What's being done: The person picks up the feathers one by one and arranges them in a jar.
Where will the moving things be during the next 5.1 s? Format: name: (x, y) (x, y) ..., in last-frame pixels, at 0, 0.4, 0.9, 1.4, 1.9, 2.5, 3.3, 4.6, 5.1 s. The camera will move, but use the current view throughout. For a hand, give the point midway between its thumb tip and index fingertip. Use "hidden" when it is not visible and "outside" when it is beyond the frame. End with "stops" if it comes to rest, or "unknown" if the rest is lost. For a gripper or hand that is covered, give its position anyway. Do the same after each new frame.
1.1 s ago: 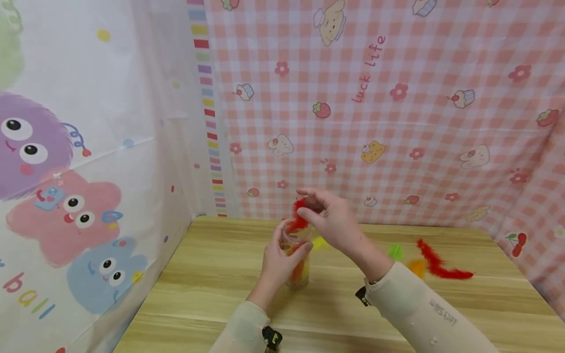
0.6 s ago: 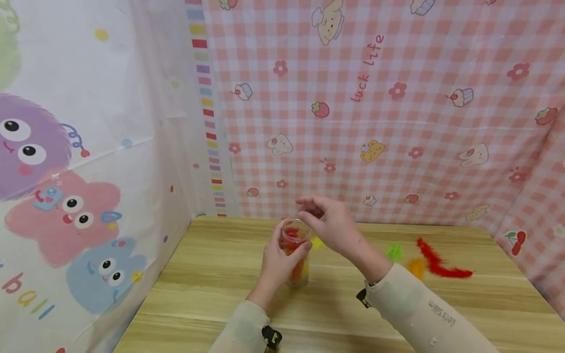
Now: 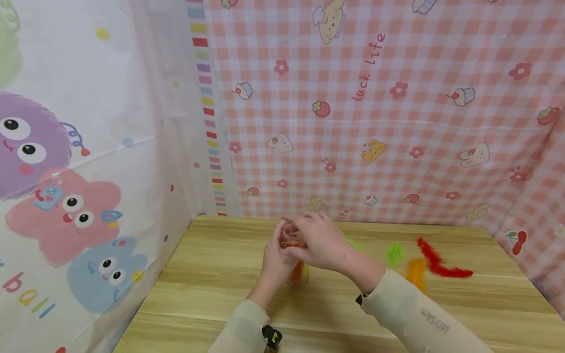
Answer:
green feather: (355, 243) (355, 243) (345, 240) (351, 256) (365, 273) (345, 251) (306, 209) (297, 237) hidden
right hand: (285, 229) (324, 202) (346, 246) (353, 272) (335, 245) (334, 241) (308, 193) (301, 212) (293, 230)

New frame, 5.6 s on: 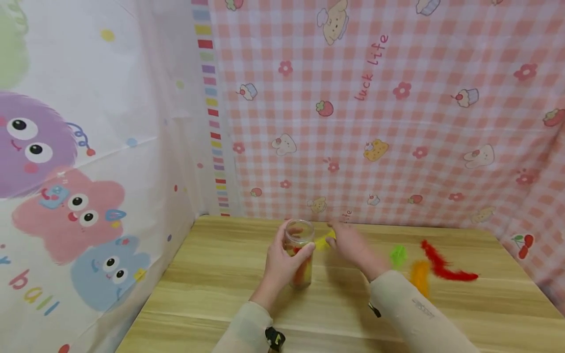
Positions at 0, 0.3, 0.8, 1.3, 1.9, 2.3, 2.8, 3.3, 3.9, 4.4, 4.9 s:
yellow feather: (324, 240) (328, 238) (332, 244) (353, 285) (354, 290) (356, 288) (343, 250) (309, 221) (300, 228) (296, 233) (295, 236)
right hand: (324, 228) (318, 246) (320, 257) (348, 285) (342, 262) (342, 257) (336, 225) (314, 203) (307, 217) (302, 219) (287, 230)

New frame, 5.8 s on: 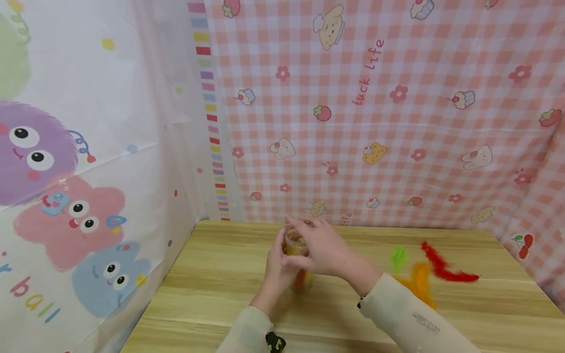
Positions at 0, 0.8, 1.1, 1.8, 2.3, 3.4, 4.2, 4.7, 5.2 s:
green feather: (398, 258) (398, 258) (398, 258) (372, 262) (359, 275) (335, 238) (301, 231) (298, 242) (301, 241)
right hand: (283, 234) (400, 234) (414, 248) (368, 265) (347, 268) (342, 222) (301, 217) (301, 221) (329, 222)

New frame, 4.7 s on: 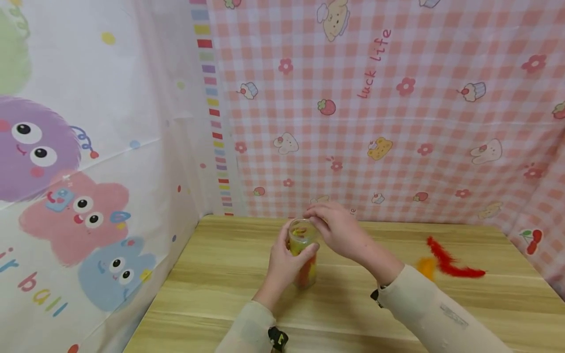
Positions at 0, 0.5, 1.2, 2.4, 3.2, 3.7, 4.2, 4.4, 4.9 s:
long orange feather: (411, 283) (411, 283) (417, 286) (392, 261) (307, 219) (299, 233) stops
right hand: (304, 217) (333, 218) (433, 291) (401, 258) (319, 210) (302, 227) (309, 212) (304, 218) (292, 231)

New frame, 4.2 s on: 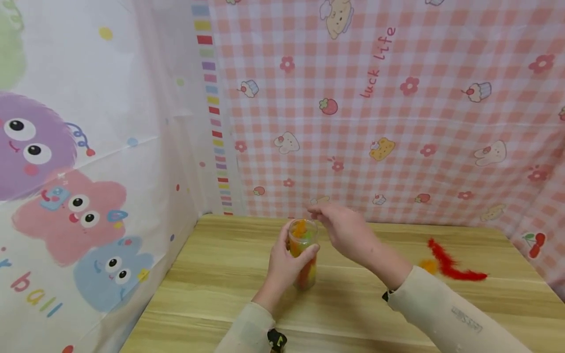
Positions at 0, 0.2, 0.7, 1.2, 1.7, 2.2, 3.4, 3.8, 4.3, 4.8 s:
fluffy orange feather: (428, 267) (428, 267) (428, 267) (428, 267) (428, 267) (428, 277) (374, 250) (331, 212) (303, 230) (305, 231)
right hand: (309, 213) (305, 219) (293, 232) (292, 240) (345, 222) (426, 273) (359, 232) (329, 196) (304, 212) (310, 217)

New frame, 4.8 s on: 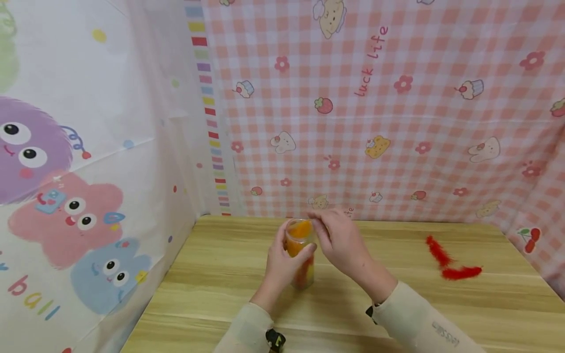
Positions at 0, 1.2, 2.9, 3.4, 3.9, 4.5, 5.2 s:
fluffy orange feather: (301, 229) (296, 235) (297, 241) stops
red feather: (462, 273) (462, 273) hidden hidden hidden (373, 236) (297, 224)
right hand: (307, 216) (291, 232) unknown

